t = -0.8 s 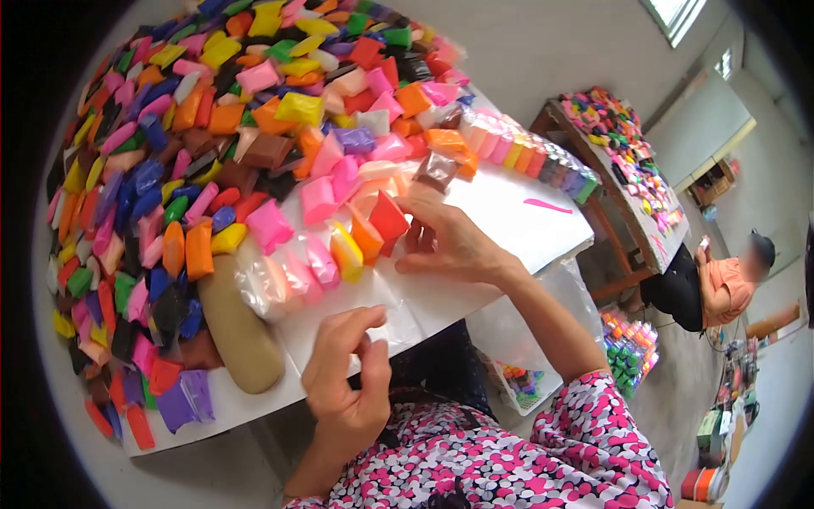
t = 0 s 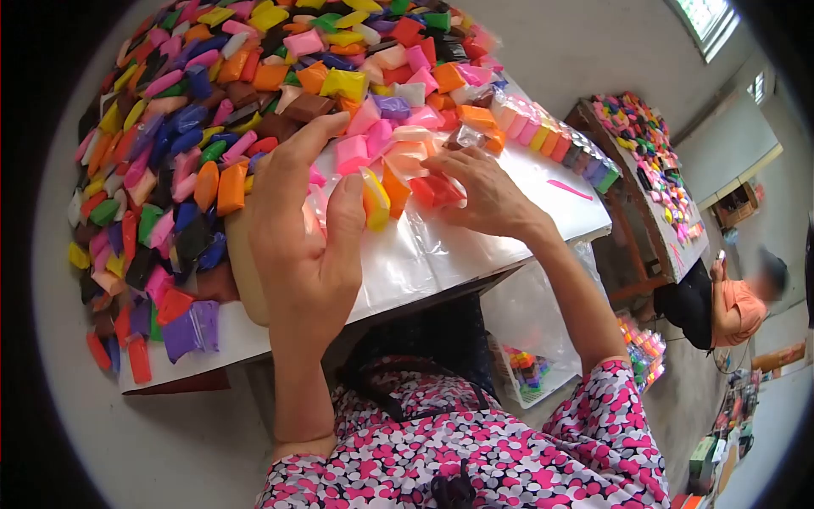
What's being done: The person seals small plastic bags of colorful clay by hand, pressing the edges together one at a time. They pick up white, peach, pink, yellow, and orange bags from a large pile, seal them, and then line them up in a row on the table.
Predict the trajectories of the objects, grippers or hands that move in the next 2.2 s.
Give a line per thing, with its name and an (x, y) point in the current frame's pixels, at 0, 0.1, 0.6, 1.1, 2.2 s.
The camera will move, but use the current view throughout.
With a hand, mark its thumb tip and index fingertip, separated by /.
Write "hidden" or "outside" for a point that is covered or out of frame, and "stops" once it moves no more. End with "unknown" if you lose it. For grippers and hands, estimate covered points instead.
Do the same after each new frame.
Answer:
red clay bag: (436, 191) (434, 195) (418, 186) (414, 181) (414, 180)
left hand: (351, 176)/(339, 125) (347, 176)/(335, 134) (302, 208)/(301, 181) (267, 229)/(268, 202) (279, 246)/(245, 198)
right hand: (446, 211)/(426, 167) (444, 213)/(426, 171) (434, 200)/(399, 163) (414, 211)/(394, 161) (416, 212)/(400, 161)

